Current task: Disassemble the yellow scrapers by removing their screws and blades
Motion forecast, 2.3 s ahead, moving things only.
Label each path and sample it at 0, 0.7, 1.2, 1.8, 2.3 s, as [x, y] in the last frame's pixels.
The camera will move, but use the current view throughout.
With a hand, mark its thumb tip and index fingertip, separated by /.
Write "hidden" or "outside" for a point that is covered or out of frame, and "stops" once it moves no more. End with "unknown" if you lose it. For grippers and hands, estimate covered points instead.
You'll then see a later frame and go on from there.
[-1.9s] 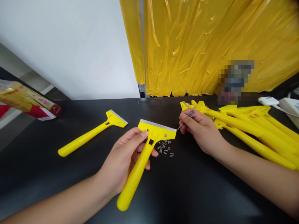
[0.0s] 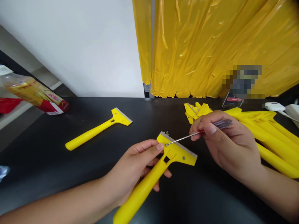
small screwdriver: [200, 132] [203, 140] [202, 140] [200, 133] [204, 140]
right hand: [206, 127]/[203, 129] [203, 143]/[202, 140] [202, 142]/[201, 137] [203, 132]/[201, 131] [205, 144]/[205, 139]

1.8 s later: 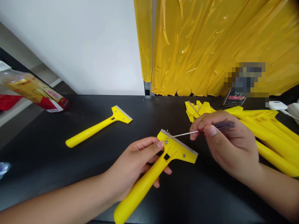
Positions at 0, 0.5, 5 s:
small screwdriver: [201, 131] [205, 137] [190, 147]
right hand: [204, 130]/[202, 129] [206, 141]/[206, 137] [193, 156]/[175, 156]

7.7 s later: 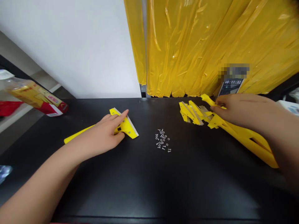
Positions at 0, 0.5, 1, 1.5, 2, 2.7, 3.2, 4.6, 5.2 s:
yellow scraper with blade: [114, 132] [107, 132] stops
small screwdriver: hidden hidden [186, 122] hidden hidden hidden hidden hidden [202, 124]
yellow scraper handle: [221, 110] [180, 150] [146, 163] [147, 173] [146, 172] [151, 172] [150, 172] [144, 175] [143, 173]
yellow clamp plate: hidden hidden hidden [185, 112] [188, 116] [193, 135] stops
metal scraper blade: hidden hidden hidden hidden hidden [183, 110] [184, 108] [165, 146] [165, 146]
left hand: [123, 132]/[127, 110] [154, 131]/[161, 136] [156, 130]/[162, 147] [163, 140]/[163, 158] [163, 141]/[163, 150] [166, 147]/[169, 150] [167, 147]/[167, 151] [166, 147]/[167, 151] [163, 143]/[163, 152]
right hand: [211, 107]/[217, 109] [171, 134]/[163, 148] [188, 124]/[177, 120] [184, 112]/[190, 113] [187, 116]/[194, 121] [186, 114]/[190, 114] [188, 112]/[191, 110] [167, 150]/[177, 156] [187, 131]/[191, 129]

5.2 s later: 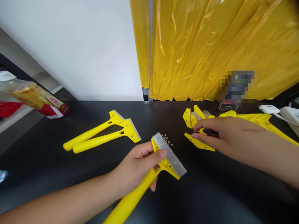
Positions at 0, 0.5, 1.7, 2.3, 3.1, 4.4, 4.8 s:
small screwdriver: [208, 131] [203, 139] [192, 127] [180, 142] [175, 146] hidden [189, 148]
yellow scraper handle: [146, 183] [147, 180] [148, 177] [149, 178] [148, 181] [146, 167] [148, 173]
yellow clamp plate: [199, 143] [196, 143] [183, 140] [170, 154] [168, 156] [172, 170] [178, 175]
metal scraper blade: [170, 154] [170, 154] [171, 145] [172, 148] [173, 150] [179, 164] [184, 170]
left hand: [168, 150]/[168, 160] [168, 150]/[168, 160] [167, 153]/[172, 150] [171, 155]/[171, 154] [171, 153]/[169, 157] [155, 172]/[181, 163] [162, 181]/[180, 173]
right hand: [193, 137]/[196, 136] [196, 145]/[202, 143] [182, 138]/[185, 140] [168, 147]/[177, 153] [164, 155]/[172, 154] [171, 155]/[182, 168] [167, 153]/[180, 161]

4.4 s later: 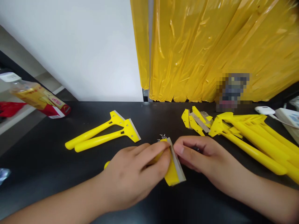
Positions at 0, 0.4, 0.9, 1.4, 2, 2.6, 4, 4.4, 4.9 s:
small screwdriver: hidden [186, 146] [188, 160] [183, 142] [179, 149] [179, 148] [196, 150] [184, 152] [185, 137]
yellow scraper handle: [145, 164] [147, 170] [153, 201] [143, 167] [143, 165] [143, 165] [142, 165] [141, 171] [143, 170]
yellow clamp plate: [170, 167] [176, 172] [180, 184] [158, 143] [157, 139] [156, 140] [154, 138] [156, 143] [157, 142]
metal scraper blade: [177, 161] [182, 167] [186, 177] [160, 136] [158, 133] [157, 132] [155, 130] [158, 135] [159, 135]
left hand: [154, 169]/[178, 160] [160, 178]/[177, 170] [185, 181]/[185, 195] [162, 139]/[167, 151] [161, 138]/[164, 147] [157, 138]/[162, 153] [152, 135]/[156, 154] [153, 139]/[157, 163] [155, 139]/[159, 160]
right hand: [169, 151]/[179, 165] [165, 150]/[177, 159] [167, 174]/[181, 173] [175, 142]/[173, 144] [174, 147]/[174, 147] [172, 148]/[172, 149] [168, 171]/[158, 167] [170, 154]/[168, 159] [173, 145]/[173, 149]

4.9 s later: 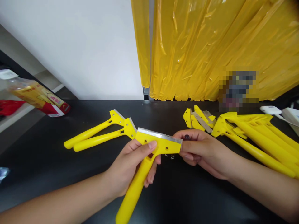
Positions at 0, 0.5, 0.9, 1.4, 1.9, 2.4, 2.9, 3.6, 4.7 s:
small screwdriver: [187, 138] [188, 142] [185, 139] [184, 141] [181, 140] [205, 145] [196, 143] [195, 144] [208, 148]
yellow scraper handle: [143, 172] [143, 174] [142, 175] [142, 173] [141, 176] [141, 174] [143, 171] [143, 172] [147, 181]
yellow clamp plate: [158, 143] [159, 146] [157, 143] [157, 143] [156, 144] [156, 144] [156, 142] [157, 143] [162, 154]
metal scraper blade: [160, 135] [161, 137] [159, 135] [159, 136] [158, 136] [158, 137] [158, 135] [159, 136] [165, 146]
left hand: [156, 140]/[159, 162] [159, 141]/[162, 161] [165, 147]/[159, 158] [164, 145]/[161, 158] [164, 145]/[162, 161] [163, 143]/[160, 162] [162, 143]/[160, 161] [164, 144]/[161, 162] [168, 152]/[167, 175]
right hand: [174, 146]/[174, 150] [172, 149]/[176, 154] [169, 145]/[180, 152] [165, 148]/[177, 155] [164, 151]/[174, 153] [204, 115]/[198, 136] [189, 133]/[198, 144] [186, 134]/[193, 145] [208, 137]/[211, 149]

